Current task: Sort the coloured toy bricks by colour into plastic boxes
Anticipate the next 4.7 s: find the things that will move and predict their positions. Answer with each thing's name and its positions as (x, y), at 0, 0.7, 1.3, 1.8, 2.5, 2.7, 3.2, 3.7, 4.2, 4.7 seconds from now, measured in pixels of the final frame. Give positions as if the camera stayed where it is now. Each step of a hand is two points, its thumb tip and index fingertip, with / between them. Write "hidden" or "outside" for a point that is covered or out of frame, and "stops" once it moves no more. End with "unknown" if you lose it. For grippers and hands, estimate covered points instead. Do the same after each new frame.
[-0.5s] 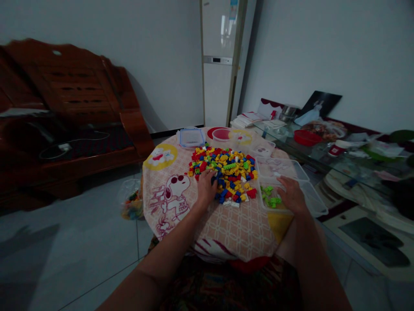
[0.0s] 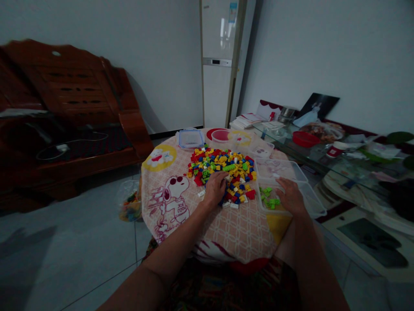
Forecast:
long lime green brick: (230, 168) (231, 166) (269, 189) hidden hidden hidden hidden hidden hidden hidden
small lime green brick: (245, 166) (245, 166) (245, 166) (245, 166) (249, 169) (265, 178) hidden hidden hidden hidden
left hand: (223, 180)/(228, 175) (226, 171)/(226, 168) (262, 193)/(264, 188) (246, 176)/(249, 173) (249, 178)/(253, 172) (260, 189)/(267, 183) (265, 200)/(270, 199) (227, 171)/(231, 166) (224, 174)/(223, 173) (244, 175)/(245, 173)

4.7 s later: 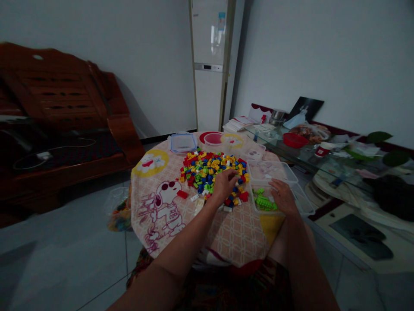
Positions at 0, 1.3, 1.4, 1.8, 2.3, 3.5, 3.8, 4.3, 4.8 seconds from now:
lime green brick: hidden (203, 181) (203, 177) (209, 176) (260, 196) hidden hidden hidden hidden
left hand: (236, 178)/(238, 176) (206, 185)/(206, 186) (205, 181)/(206, 183) (215, 179)/(215, 176) (252, 199)/(256, 184) (207, 184)/(209, 181) (212, 190)/(213, 185) (219, 183)/(221, 183) (253, 192)/(258, 182)

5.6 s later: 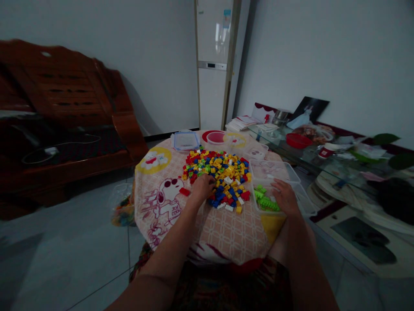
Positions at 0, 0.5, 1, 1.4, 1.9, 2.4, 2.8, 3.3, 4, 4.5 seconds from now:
small lime green brick: (212, 182) (212, 177) (233, 179) (261, 193) hidden hidden hidden hidden hidden hidden
small lime green brick: hidden hidden hidden hidden hidden (211, 184) (211, 178) (256, 195) hidden hidden
left hand: (211, 185)/(214, 182) (211, 181)/(215, 178) (231, 184)/(235, 181) (256, 199)/(262, 193) (218, 179)/(222, 176) (209, 186)/(213, 184) (209, 182)/(213, 180) (250, 198)/(255, 197) (208, 174)/(212, 167) (204, 178)/(208, 175)

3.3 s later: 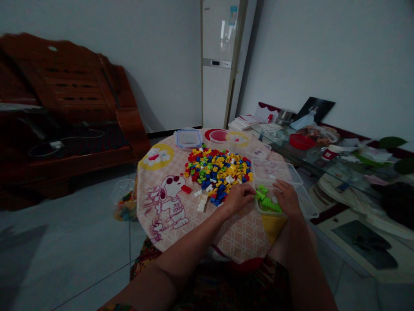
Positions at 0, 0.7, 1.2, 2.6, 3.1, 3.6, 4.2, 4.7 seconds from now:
small lime green brick: hidden hidden hidden hidden (189, 171) (188, 172) (243, 185) hidden
left hand: (251, 198)/(256, 197) (210, 172)/(214, 166) (206, 176)/(210, 173) (254, 199)/(260, 194) (186, 173)/(189, 168) (188, 174)/(188, 171) (240, 188)/(243, 183) (238, 185)/(242, 179)

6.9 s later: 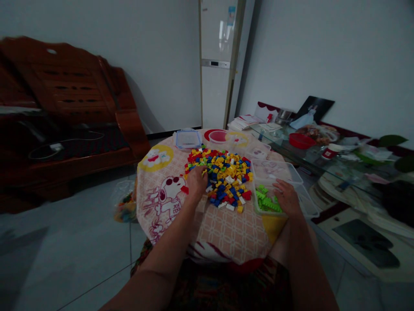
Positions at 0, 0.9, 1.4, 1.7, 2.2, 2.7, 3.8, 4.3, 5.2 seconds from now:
small lime green brick: (205, 171) (210, 173) (262, 195) hidden hidden hidden hidden hidden hidden
left hand: (204, 174)/(207, 168) (209, 176)/(210, 172) (259, 199)/(262, 195) (253, 194)/(257, 185) (197, 180)/(198, 177) (197, 182)/(198, 179) (222, 179)/(225, 172) (202, 183)/(203, 179) (214, 176)/(218, 175)

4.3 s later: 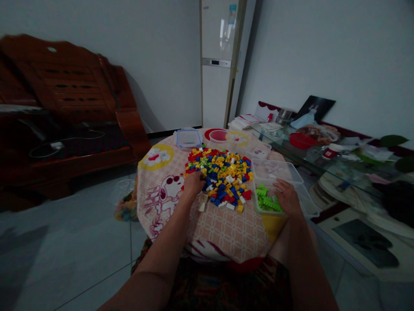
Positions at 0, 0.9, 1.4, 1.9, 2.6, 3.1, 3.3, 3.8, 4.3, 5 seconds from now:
small lime green brick: hidden hidden hidden hidden (198, 169) (201, 168) (220, 170) (262, 190) hidden hidden
left hand: (202, 182)/(204, 179) (214, 176)/(218, 174) (247, 190)/(253, 181) (195, 174)/(195, 170) (199, 177)/(198, 168) (201, 173)/(204, 170) (218, 177)/(222, 172) (258, 193)/(264, 187) (197, 166)/(200, 160) (198, 167)/(201, 164)

